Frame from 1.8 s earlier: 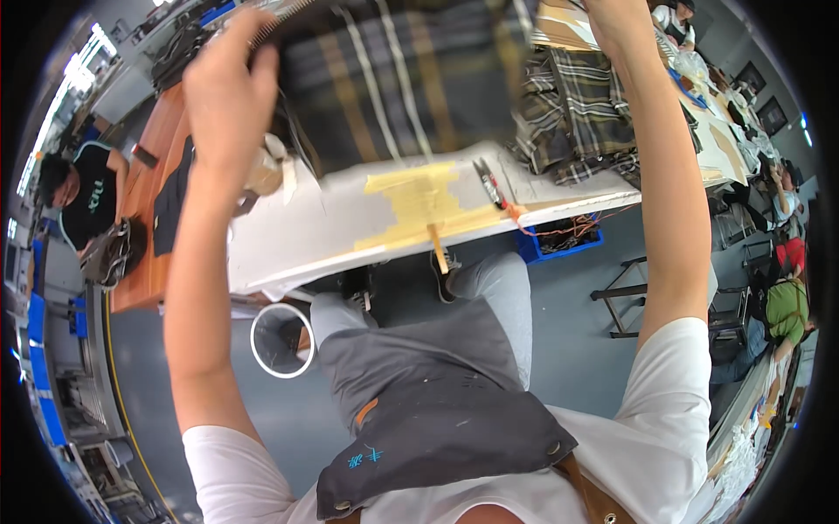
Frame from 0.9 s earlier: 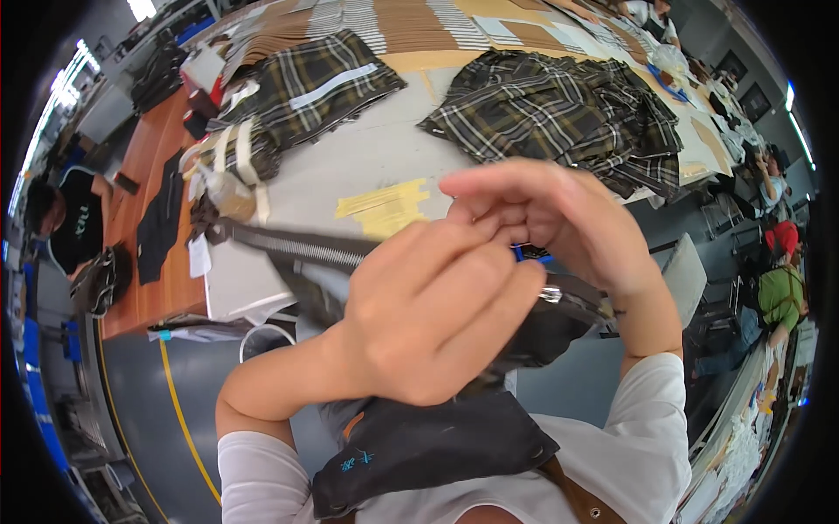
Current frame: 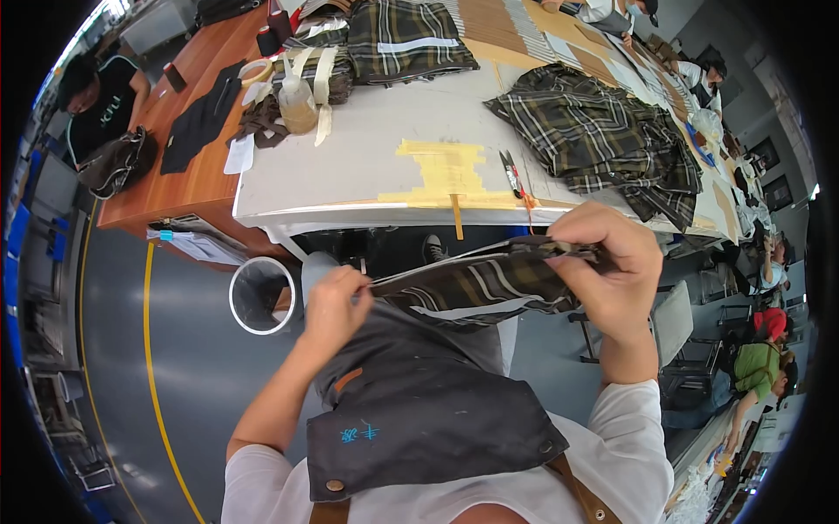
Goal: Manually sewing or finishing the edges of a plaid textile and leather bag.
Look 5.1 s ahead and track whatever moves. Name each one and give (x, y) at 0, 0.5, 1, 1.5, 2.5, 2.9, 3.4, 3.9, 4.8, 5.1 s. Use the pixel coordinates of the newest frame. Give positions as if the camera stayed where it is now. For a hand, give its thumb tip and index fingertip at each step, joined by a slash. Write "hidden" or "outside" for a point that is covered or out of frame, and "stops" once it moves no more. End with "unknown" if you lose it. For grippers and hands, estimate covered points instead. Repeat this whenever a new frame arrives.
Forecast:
plaid zippered pouch: (478, 282) (450, 289) (458, 296) (446, 298) (450, 282) (449, 281) (450, 279) (455, 281) (455, 259) (456, 261)
left hand: (362, 291)/(364, 282) (424, 280)/(411, 275) (444, 298)/(451, 298) (454, 291)/(471, 292) (443, 258)/(458, 261) (441, 254)/(455, 257) (445, 250)/(457, 254) (451, 252)/(460, 255) (440, 240)/(433, 230) (450, 241)/(448, 241)
right hand: (545, 255)/(553, 239) (474, 287)/(480, 271) (470, 288)/(473, 269) (473, 304)/(473, 279) (469, 261)/(468, 262) (470, 257)/(469, 260) (473, 250)/(473, 255) (474, 250)/(475, 253) (465, 246)/(469, 243) (458, 246)/(463, 239)

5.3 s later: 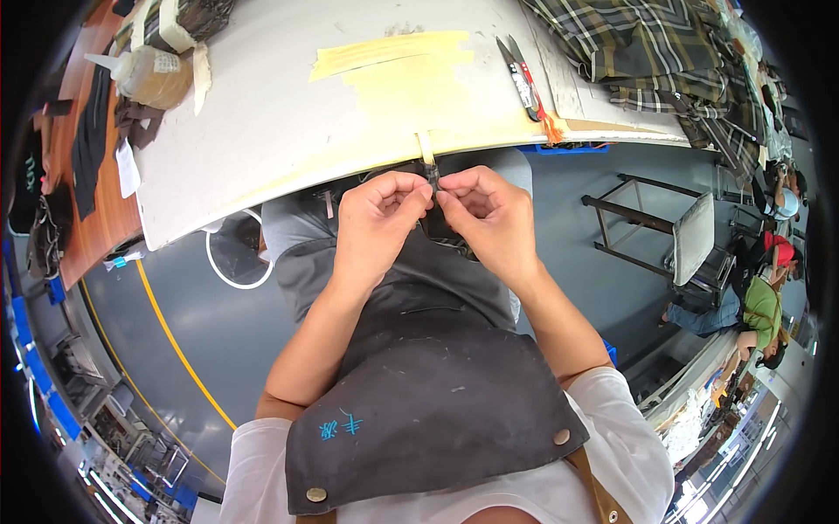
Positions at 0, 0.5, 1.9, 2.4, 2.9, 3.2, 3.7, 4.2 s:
plaid zippered pouch: (439, 220) (438, 217) (436, 206) (442, 211) (439, 204) (451, 232) (449, 270) (425, 315)
left hand: (426, 188)/(429, 189) (423, 193)/(422, 193) (425, 178)/(421, 186) (425, 174)/(425, 184) (415, 177)/(412, 175) (419, 244)/(423, 205) (395, 264)/(388, 261) (407, 350)/(435, 291)
right hand: (442, 197)/(445, 185) (442, 193)/(445, 182) (433, 170)/(440, 166) (433, 169)/(438, 163) (439, 205)/(440, 171) (462, 266)/(462, 238) (506, 303)/(486, 282) (479, 312)/(448, 296)

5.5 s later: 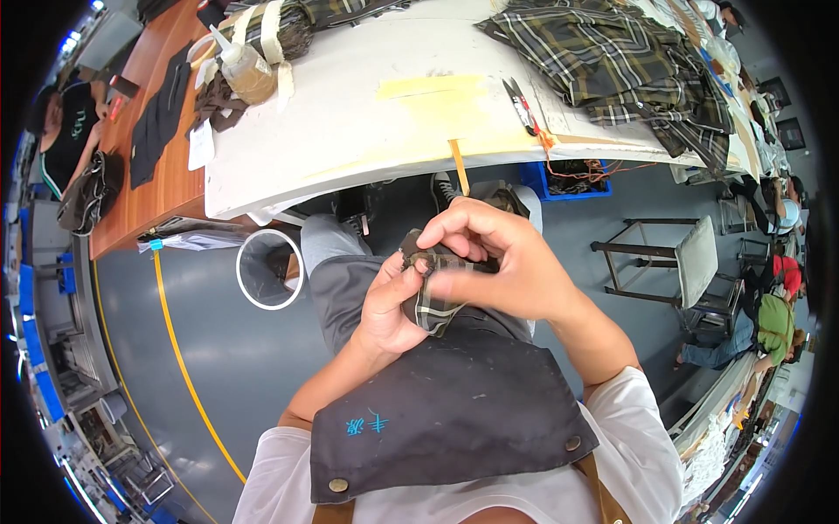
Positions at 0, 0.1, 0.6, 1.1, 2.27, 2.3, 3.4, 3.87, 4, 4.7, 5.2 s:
plaid zippered pouch: (439, 288) (439, 297) (546, 252) (504, 373) (444, 266) (443, 266) (445, 237) (457, 246) stops
left hand: (411, 268)/(451, 240) (410, 272)/(451, 247) (438, 316)/(427, 301) (461, 486)/(487, 275) (447, 226)/(466, 229) (447, 224)/(465, 227) (441, 185)/(454, 197) (436, 179)/(435, 190) (444, 191)/(440, 190) (451, 191)/(450, 191) (451, 187)/(454, 191)
right hand: (435, 290)/(428, 248) (441, 295)/(433, 251) (644, 202)/(650, 190) (537, 439)/(534, 350) (472, 229)/(472, 227) (470, 226)/(470, 225) (476, 219)/(477, 210) (477, 212)/(482, 209) (477, 210)/(481, 207) (464, 190)/(464, 188) (463, 191)/(462, 187)

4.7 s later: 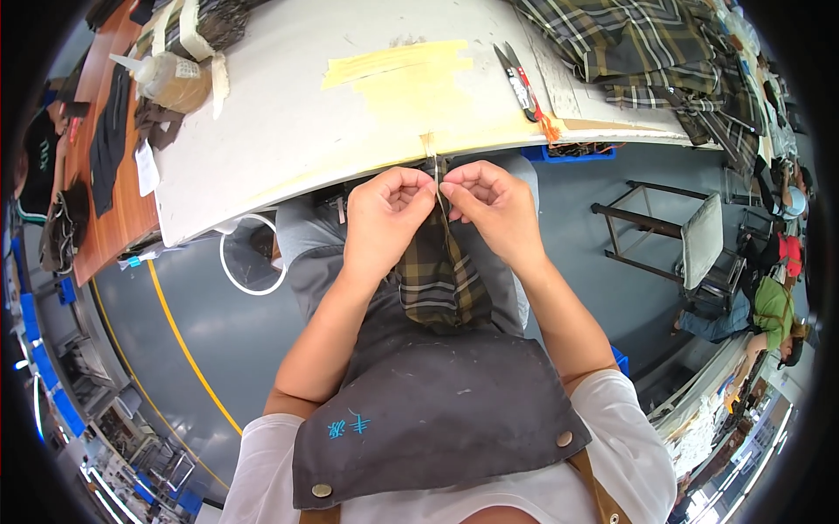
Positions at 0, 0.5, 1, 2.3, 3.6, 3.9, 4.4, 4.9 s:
left hand: (430, 188)/(430, 186) (429, 185)/(434, 187) (431, 191)/(430, 186) (430, 179)/(426, 182) (428, 166)/(425, 168) (427, 163)/(428, 165) (430, 162)/(428, 165) (428, 175)/(434, 153)
right hand: (446, 187)/(446, 183) (446, 187)/(445, 181) (447, 188)/(449, 187) (447, 181)/(450, 176) (437, 156)/(446, 152) (442, 171)/(445, 161) (444, 159)/(444, 161) (448, 171)/(447, 167)

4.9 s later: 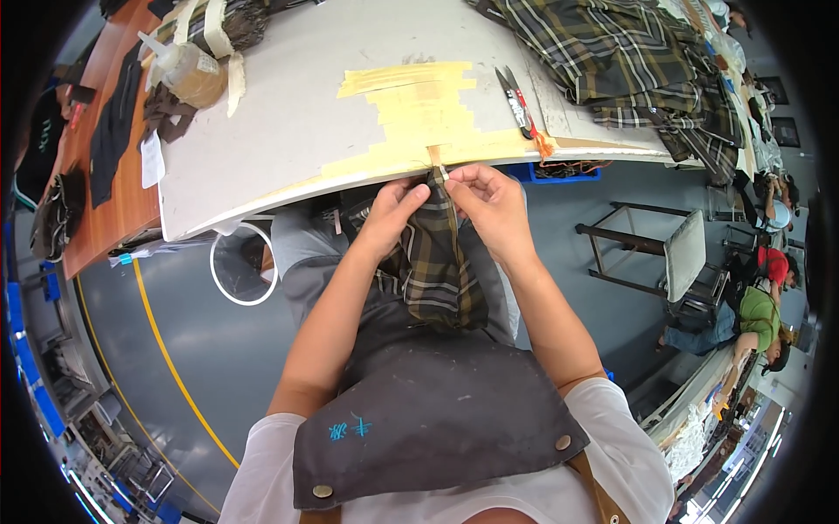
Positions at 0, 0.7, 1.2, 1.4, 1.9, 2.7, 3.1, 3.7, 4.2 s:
plaid zippered pouch: (435, 255) (446, 266) (443, 259) (440, 265) (428, 299) (415, 334) (421, 333) (426, 327) (453, 271)
left hand: (427, 188)/(432, 169) (440, 189)/(443, 167) (439, 187)/(446, 174) (436, 201)/(437, 195) (398, 307)/(378, 316) (361, 382)/(401, 347) (361, 329)/(390, 305) (375, 309)/(400, 297) (373, 326)/(332, 240)
right hand: (447, 183)/(447, 181) (445, 181)/(448, 184) (443, 166)/(446, 174) (438, 205)/(446, 194) (463, 326)/(459, 312) (439, 341)/(424, 335) (393, 331)/(388, 297) (425, 329)/(400, 292) (592, 300)/(602, 291)

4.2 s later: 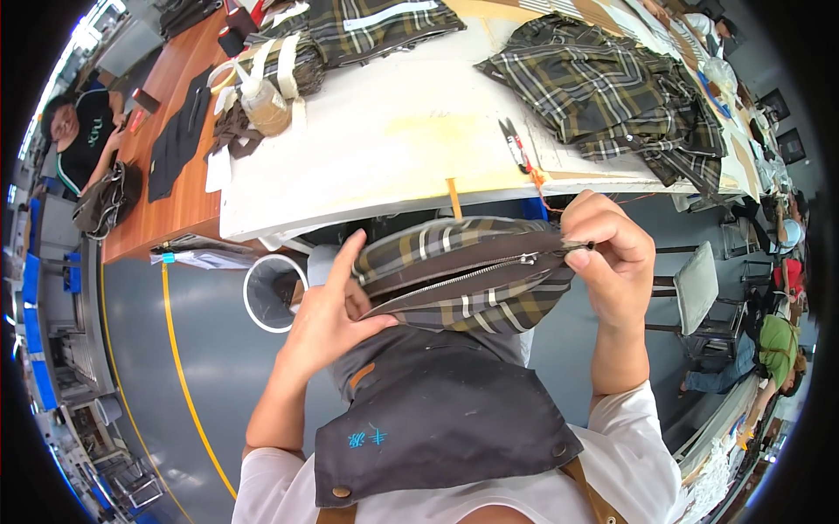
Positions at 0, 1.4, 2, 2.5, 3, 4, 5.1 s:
plaid zippered pouch: (461, 275) (564, 84) stops
plaid zippered pouch: (383, 21) (597, 62) (502, 335) (468, 321) (445, 327) (458, 294) (447, 280)
left hand: (392, 319)/(365, 243) (505, 92)/(502, 75) (466, 344)/(472, 304) (443, 322)/(447, 310) (437, 324)/(464, 305) (442, 260)/(467, 261) (448, 241)/(465, 245)
right hand: (561, 258)/(566, 247) (567, 220)/(560, 199) (523, 319)/(527, 288) (474, 326)/(478, 311) (485, 302)/(475, 285) (472, 256)/(474, 249) (472, 235)/(476, 242)

